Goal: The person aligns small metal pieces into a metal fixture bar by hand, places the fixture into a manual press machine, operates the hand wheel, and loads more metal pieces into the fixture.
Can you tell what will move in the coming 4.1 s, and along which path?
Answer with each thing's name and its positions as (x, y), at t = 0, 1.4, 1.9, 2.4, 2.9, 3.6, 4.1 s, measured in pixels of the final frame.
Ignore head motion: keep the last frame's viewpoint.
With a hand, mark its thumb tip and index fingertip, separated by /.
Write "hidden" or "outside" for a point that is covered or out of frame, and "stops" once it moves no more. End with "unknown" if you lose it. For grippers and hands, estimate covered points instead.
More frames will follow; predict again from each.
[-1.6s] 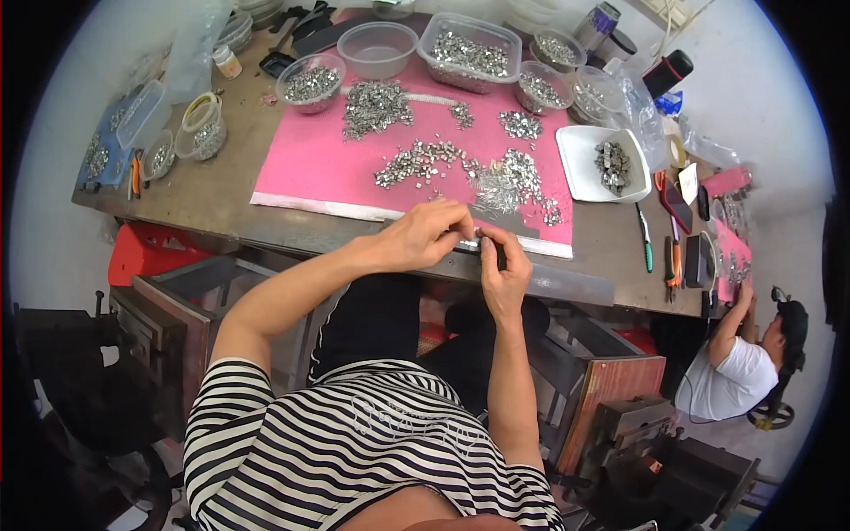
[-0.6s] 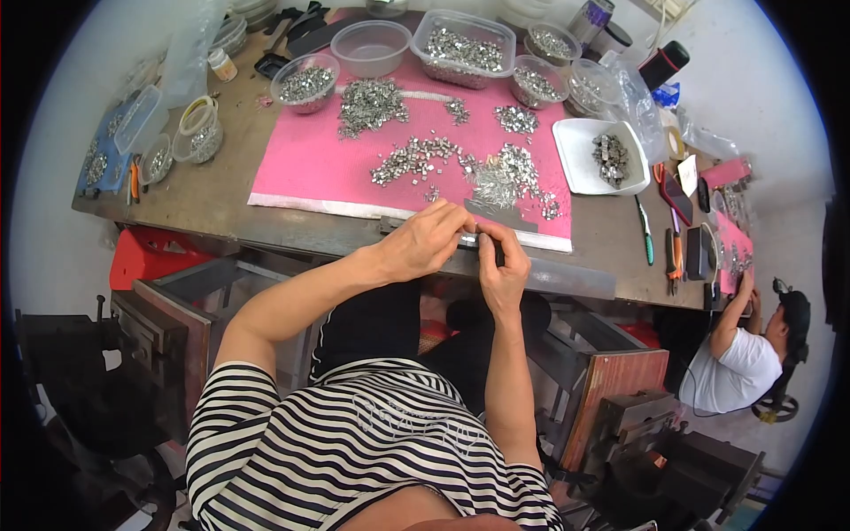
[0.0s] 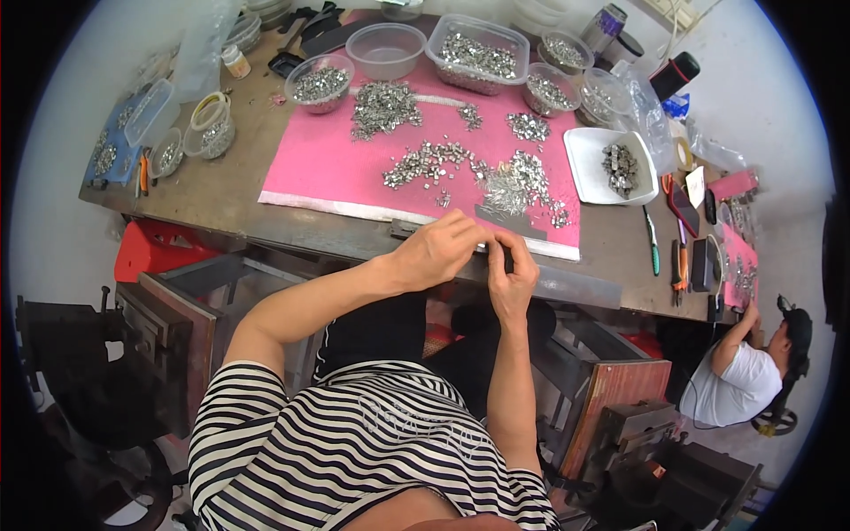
left hand: (470, 247)/(488, 236) (463, 256)/(476, 241) (431, 199)/(429, 188) (419, 197)/(418, 192) (420, 204)/(420, 198) (426, 233)/(423, 226) (428, 234)/(425, 228)
right hand: (494, 241)/(494, 232) (493, 241)/(493, 231) (457, 193)/(453, 185) (456, 195)/(455, 191) (469, 200)/(474, 197) (472, 202)/(474, 196) (469, 220)/(474, 215)

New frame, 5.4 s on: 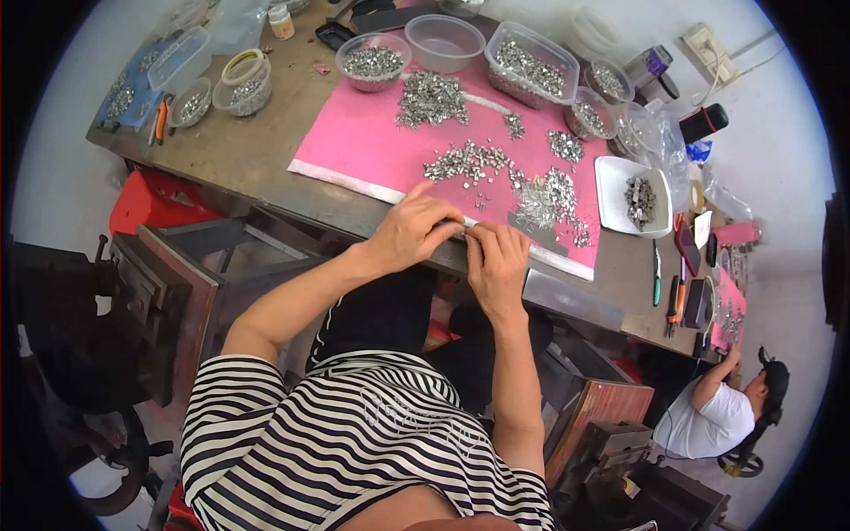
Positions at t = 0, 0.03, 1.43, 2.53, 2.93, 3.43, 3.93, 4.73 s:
dark metal fixture bar: (461, 235) (460, 235) (479, 242) (471, 238) (465, 233) (462, 235) (471, 243) (489, 248)
silver metal link band: (467, 224) (467, 224) (487, 242) (475, 235) (466, 232) (466, 232) (481, 240) (497, 248)
left hand: (455, 230)/(456, 215) (457, 225)/(457, 213) (469, 237)/(466, 230) (465, 225)/(467, 212) (478, 197)/(478, 190) (485, 194)/(484, 187) (477, 228)/(476, 222) (478, 249)/(476, 240)
right hand: (473, 235)/(477, 229) (472, 237)/(475, 231) (501, 219)/(504, 215) (489, 227)/(490, 222) (488, 209)/(493, 206) (494, 240)/(496, 236) (504, 241)/(503, 232) (530, 241)/(529, 235)

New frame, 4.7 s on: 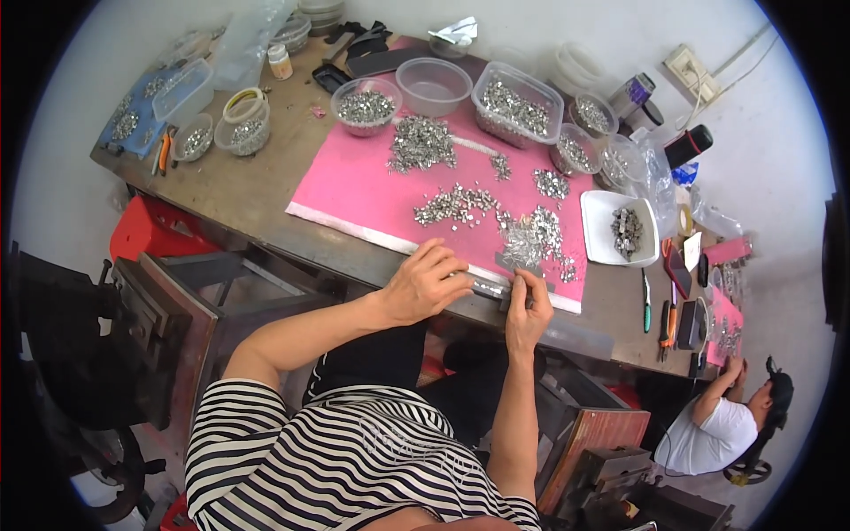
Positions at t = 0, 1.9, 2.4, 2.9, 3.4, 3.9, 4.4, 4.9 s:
dark metal fixture bar: (478, 285) (476, 284) (476, 281) (467, 276) (477, 286) (607, 455) (604, 474) (605, 479)
silver metal link band: (486, 285) (487, 286) (488, 283) (477, 278) (486, 291) (611, 458) (607, 475) (608, 481)
left hand: (467, 287)/(465, 278) (474, 274)/(476, 268) (471, 282)/(473, 275) (456, 287)/(469, 258) (447, 276)/(455, 256) (615, 424)/(632, 416) (626, 463)/(633, 464) (580, 492)/(619, 466)

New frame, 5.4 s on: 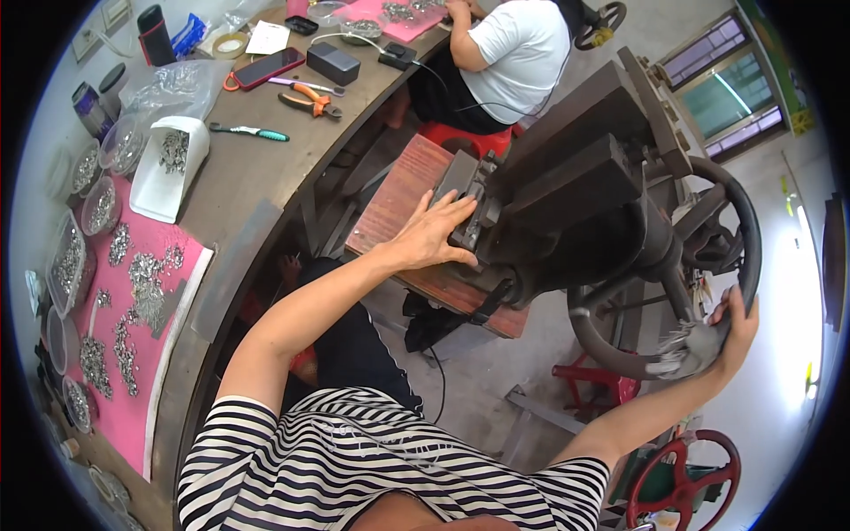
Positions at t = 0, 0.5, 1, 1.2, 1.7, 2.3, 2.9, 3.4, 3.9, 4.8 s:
dark metal fixture bar: (470, 222) (469, 219) (473, 214) (469, 214) (472, 212) (448, 230) (218, 335) (206, 336) (203, 323) (191, 342)
silver metal link band: hidden hidden hidden hidden (470, 217) (449, 231) (203, 350) (182, 347) hidden hidden
left hand: (473, 265)/(471, 200) (478, 261)/(477, 199) (477, 261)/(474, 199) (470, 260)/(468, 199) (477, 186)/(496, 159) (430, 240)/(430, 218) (209, 367)/(189, 362) (186, 371)/(170, 359) (186, 360)/(171, 355) (184, 386)/(147, 379)
right hand: (735, 286)/(730, 292) (703, 329)/(705, 330) (740, 271)/(745, 270) (679, 323)/(696, 331) (751, 234)/(763, 217) (741, 250)/(750, 235) (235, 323)/(215, 308) (209, 333)/(184, 310) (203, 328)/(181, 302) (197, 325)/(182, 309)

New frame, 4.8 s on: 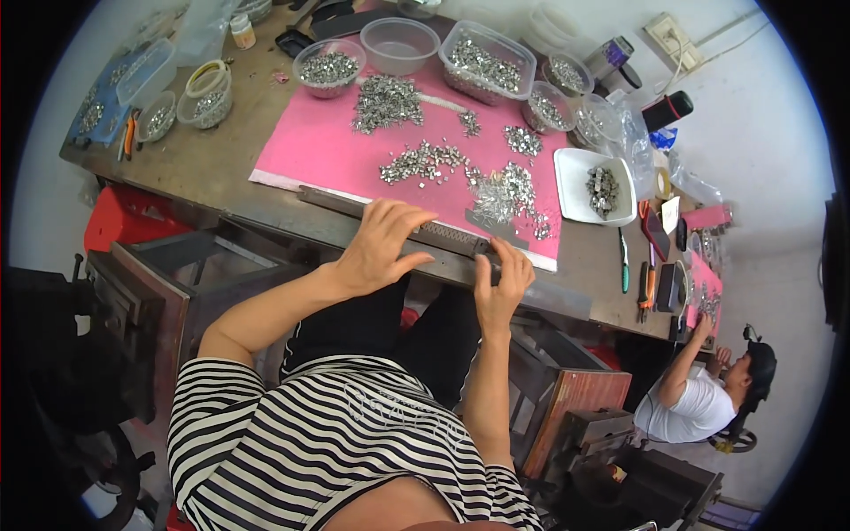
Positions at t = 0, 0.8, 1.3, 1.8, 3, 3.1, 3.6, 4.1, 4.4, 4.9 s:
left hand: (425, 255)/(430, 210) (425, 244)/(432, 206) (514, 230)/(526, 204) (505, 226)/(509, 219) (514, 226)/(513, 220) (514, 225)/(512, 218) (512, 222)/(515, 222) (505, 219)/(504, 213) (505, 222)/(501, 214) (462, 214)/(458, 210)
right hand: (479, 255)/(496, 240) (592, 215)/(605, 204) (521, 236)/(527, 213) (535, 249)/(538, 237) (526, 232)/(530, 231) stops

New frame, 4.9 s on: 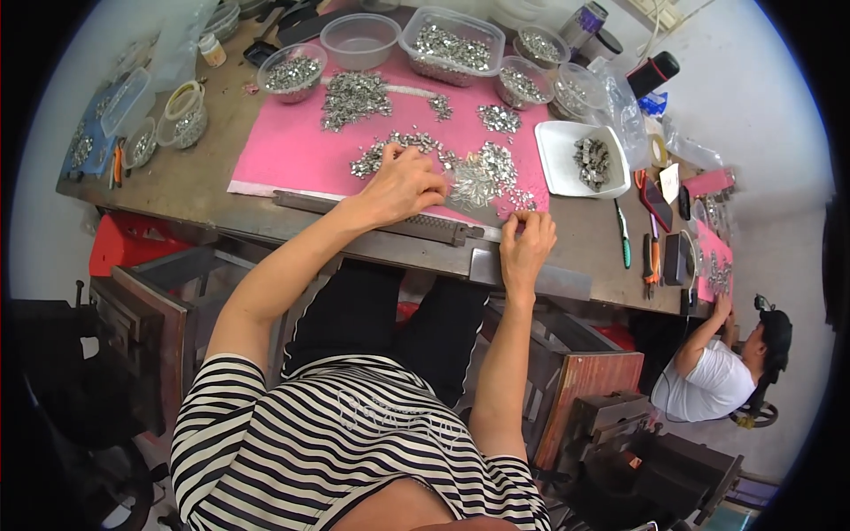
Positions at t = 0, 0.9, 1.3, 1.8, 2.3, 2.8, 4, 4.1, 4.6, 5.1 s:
left hand: (440, 202)/(437, 198) (436, 213)/(436, 209) (434, 228)/(434, 220) (438, 223)/(441, 215) (436, 232)/(436, 218) (420, 222)/(422, 211) (438, 230)/(432, 204) (433, 229)/(429, 206) stops
right hand: (512, 217)/(517, 216) (455, 232)/(458, 225) (451, 232)/(452, 223) (470, 246)/(466, 230) (510, 222)/(508, 213) (506, 216)/(507, 211) (530, 191)/(529, 184) (529, 178)/(529, 175) stops

